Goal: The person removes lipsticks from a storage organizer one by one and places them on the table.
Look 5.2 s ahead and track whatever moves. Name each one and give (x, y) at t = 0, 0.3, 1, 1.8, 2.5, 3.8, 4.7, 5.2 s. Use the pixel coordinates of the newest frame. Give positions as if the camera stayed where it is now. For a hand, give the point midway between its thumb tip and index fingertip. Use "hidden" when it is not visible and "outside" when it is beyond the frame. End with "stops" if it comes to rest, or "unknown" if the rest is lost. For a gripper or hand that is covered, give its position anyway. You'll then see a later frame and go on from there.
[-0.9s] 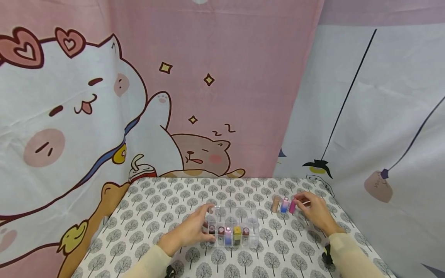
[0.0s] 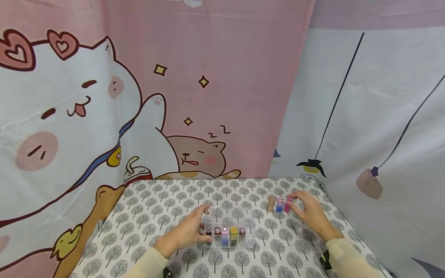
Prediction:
right hand: (294, 202) (288, 204) (268, 214) (249, 226) (244, 233) (245, 233) (245, 233) (248, 228)

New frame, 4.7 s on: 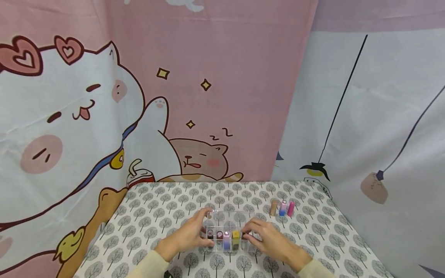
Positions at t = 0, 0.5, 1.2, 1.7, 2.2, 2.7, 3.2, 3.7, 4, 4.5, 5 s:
dark red lipstick with clear case: (245, 236) (246, 234) (252, 223) (259, 215) (268, 211) (277, 209) (285, 209) (294, 208) (299, 209) stops
right hand: (247, 237) (250, 231) (256, 222) (264, 215) (273, 209) (283, 207) (291, 207) (300, 207) (305, 207) stops

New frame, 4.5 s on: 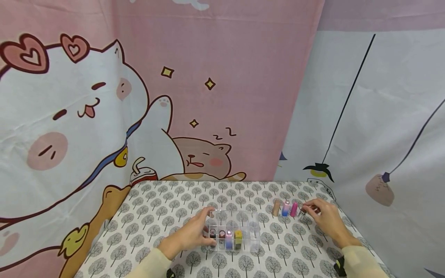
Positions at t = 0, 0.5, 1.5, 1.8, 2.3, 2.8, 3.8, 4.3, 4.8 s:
right hand: (310, 208) (310, 207) (309, 204) (310, 204) (309, 204) (304, 203) (282, 209) (264, 217) (249, 225)

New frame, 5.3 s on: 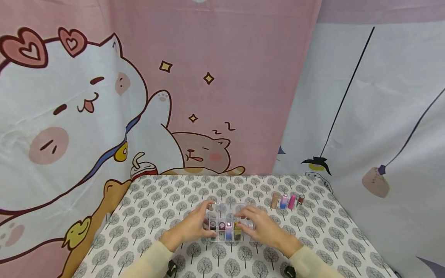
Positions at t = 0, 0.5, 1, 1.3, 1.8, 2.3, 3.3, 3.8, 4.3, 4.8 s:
gold and black square lipstick: (237, 231) (237, 231) (237, 231) (237, 231) (237, 230) (239, 226) (246, 216) (252, 212) (259, 206) (268, 205)
right hand: (241, 222) (239, 226) (239, 226) (240, 227) (240, 225) (242, 223) (250, 212) (257, 208) (265, 202) (274, 200)

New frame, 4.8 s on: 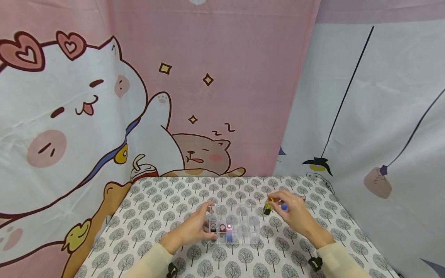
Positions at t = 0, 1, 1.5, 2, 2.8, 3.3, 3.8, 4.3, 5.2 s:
gold and black square lipstick: (268, 206) (278, 209) stops
right hand: (274, 202) (284, 205) (285, 207) (285, 209) (285, 209) (285, 209) (286, 208) (284, 206) (274, 208)

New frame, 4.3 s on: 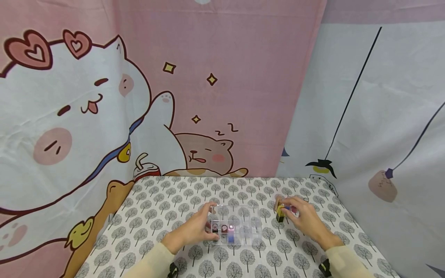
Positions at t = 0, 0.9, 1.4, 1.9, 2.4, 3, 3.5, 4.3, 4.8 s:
right hand: (287, 207) (276, 209) (266, 213) (257, 218) (246, 222) (236, 228) stops

